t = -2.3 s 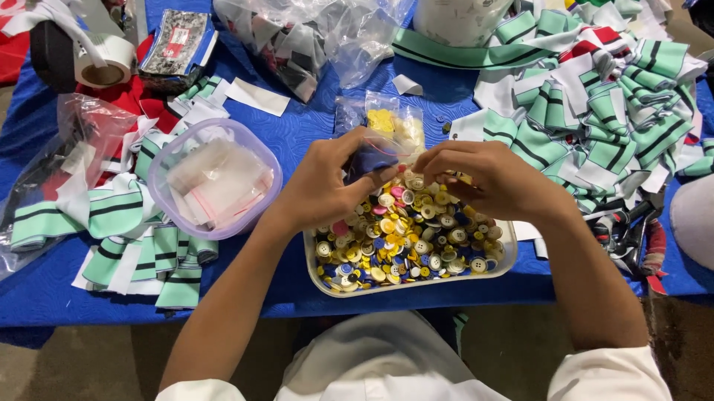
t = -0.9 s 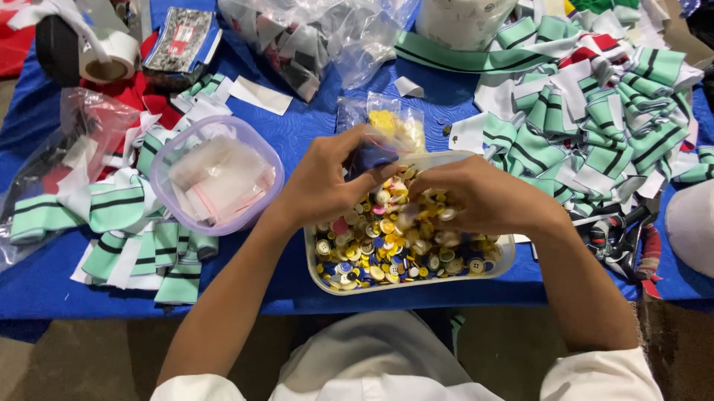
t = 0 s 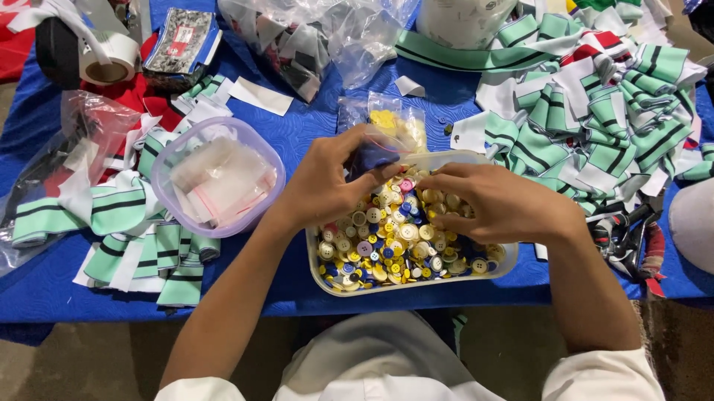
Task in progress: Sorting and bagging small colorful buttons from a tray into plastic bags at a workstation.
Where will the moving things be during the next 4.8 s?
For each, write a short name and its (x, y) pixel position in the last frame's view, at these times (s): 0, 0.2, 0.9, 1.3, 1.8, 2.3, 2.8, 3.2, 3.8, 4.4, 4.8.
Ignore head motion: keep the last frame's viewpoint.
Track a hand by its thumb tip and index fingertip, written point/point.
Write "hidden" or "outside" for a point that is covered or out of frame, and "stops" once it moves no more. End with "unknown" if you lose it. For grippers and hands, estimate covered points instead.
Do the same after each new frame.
small clear zip bag of blue buttons: (375, 155) (373, 154) (381, 165) (383, 176) (380, 160) (380, 168) (376, 166) (376, 162) stops
left hand: (400, 169)/(397, 152) (399, 170)/(397, 149) (400, 187)/(403, 165) (400, 204)/(405, 173) (395, 183)/(402, 154) (400, 187)/(404, 149) (394, 186)/(399, 155) (395, 181)/(400, 155) (393, 183)/(398, 133) stops
right hand: (432, 223)/(418, 191) (435, 225)/(416, 198) (445, 188)/(427, 186) (410, 168)/(402, 159) (421, 219)/(400, 197) (419, 198)/(402, 193) (426, 187)/(403, 186) (423, 194)/(402, 186) (427, 193)/(402, 178) (436, 178)/(408, 164) (427, 190)/(404, 173)

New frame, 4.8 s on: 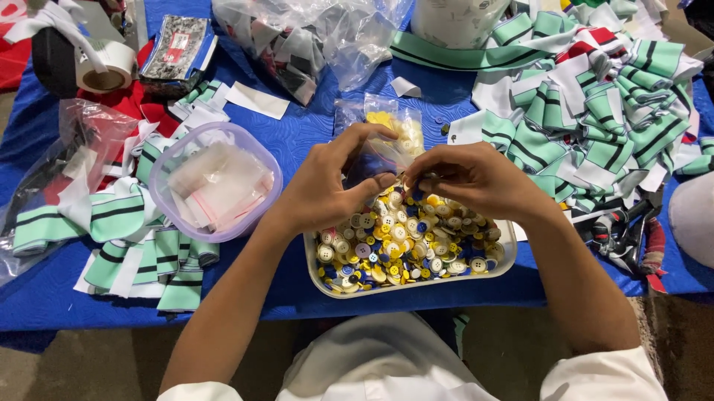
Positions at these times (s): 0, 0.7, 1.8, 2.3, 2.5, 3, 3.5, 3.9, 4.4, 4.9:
small clear zip bag of blue buttons: (371, 160) (378, 176) (378, 163) (379, 166) (377, 163) (374, 165) (381, 176) (381, 175) (381, 185) (378, 181)
left hand: (390, 180)/(394, 135) (404, 195)/(404, 156) (393, 186)/(396, 153) (397, 193)/(395, 151) (394, 187)/(397, 147) (389, 182)/(402, 147) (399, 198)/(405, 167) (400, 195)/(403, 171) (408, 199)/(397, 193) (405, 193)/(402, 187)
right hand: (426, 189)/(402, 173) (426, 176)/(412, 165) (417, 232)/(387, 201) (414, 199)/(397, 191) (423, 179)/(403, 178) (424, 187)/(399, 178) (429, 186)/(406, 183) (429, 172)/(421, 162) (422, 184)/(420, 175) (419, 186)/(409, 177)

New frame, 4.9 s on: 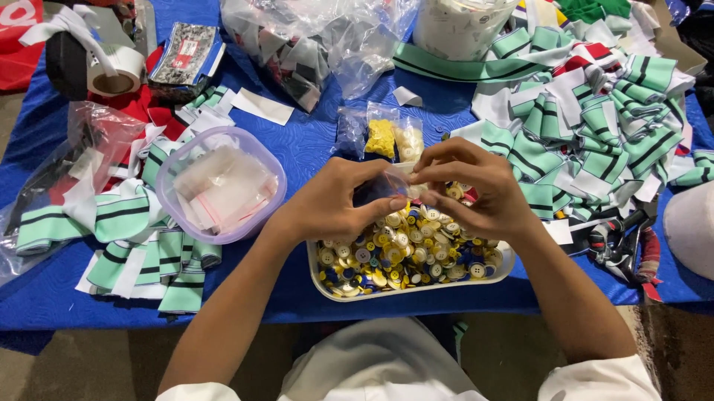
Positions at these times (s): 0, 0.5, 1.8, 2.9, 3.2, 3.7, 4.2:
left hand: (408, 199)/(405, 193) (408, 208)/(414, 183) (396, 220)/(414, 186) (391, 208)/(391, 199) (400, 211)/(399, 192) (405, 213)/(399, 198) (411, 217)/(396, 207)

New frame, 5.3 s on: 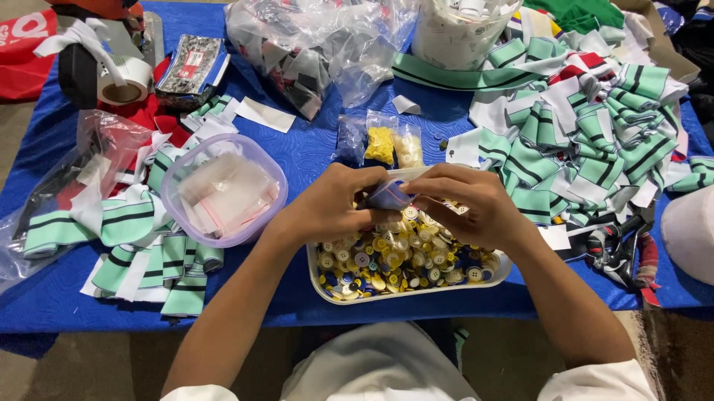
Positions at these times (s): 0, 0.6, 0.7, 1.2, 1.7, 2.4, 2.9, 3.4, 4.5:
small clear zip bag of blue buttons: (389, 195) (390, 191) (390, 191) (388, 195) (393, 189) (385, 178) (381, 177) stops
left hand: (401, 216)/(397, 198) (406, 205)/(404, 202) (403, 211)/(397, 203) (405, 209)/(407, 202) (404, 211)/(408, 195) (396, 203)/(406, 170) (396, 201)/(399, 171) (397, 201)/(402, 166) (393, 191)/(398, 177)
right hand: (417, 200)/(399, 188) (420, 197)/(404, 180) (419, 197)/(407, 180) (418, 200)/(402, 183) (424, 194)/(411, 185) (430, 185)/(428, 158) (407, 221)/(397, 197) (416, 216)/(402, 205) (418, 203)/(399, 194)

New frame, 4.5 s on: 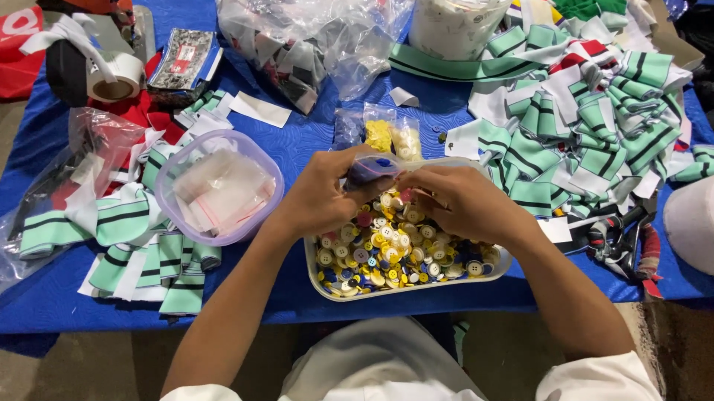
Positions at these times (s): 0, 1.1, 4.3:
right hand: (417, 197)/(398, 189) (420, 193)/(407, 189) (686, 251)/(649, 110)

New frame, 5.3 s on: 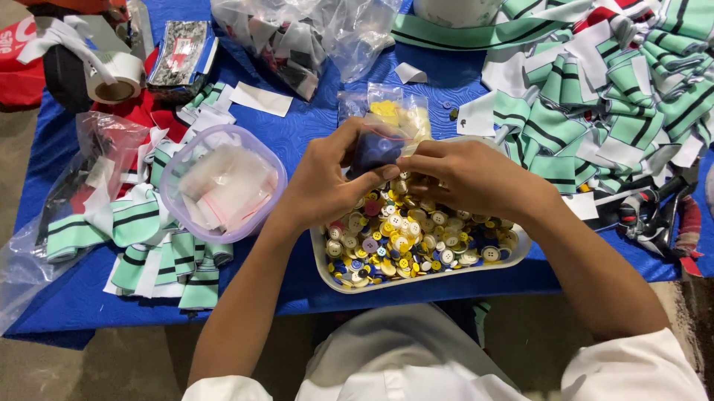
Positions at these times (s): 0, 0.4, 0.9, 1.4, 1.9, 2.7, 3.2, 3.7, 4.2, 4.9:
small clear zip bag of blue buttons: (376, 149) (377, 150) (375, 152) (377, 151) (374, 151) (379, 176) (380, 170) (377, 166) (381, 158) (382, 151)
left hand: (398, 172)/(394, 137) (399, 174)/(394, 135) (398, 175)/(394, 136) (400, 172)/(394, 137) (395, 172)/(393, 140) (404, 192)/(397, 179) (400, 184)/(390, 177) (399, 177)/(392, 176) (397, 188)/(395, 143) (394, 177)/(400, 137)
right hand: (415, 194)/(399, 169) (418, 192)/(407, 179) (411, 187)/(401, 184) (435, 178)/(399, 177) (423, 174)/(393, 155) (424, 175)/(417, 159) (427, 145)/(422, 145) (422, 174)/(427, 173) (427, 201)/(407, 188) (431, 194)/(409, 182)

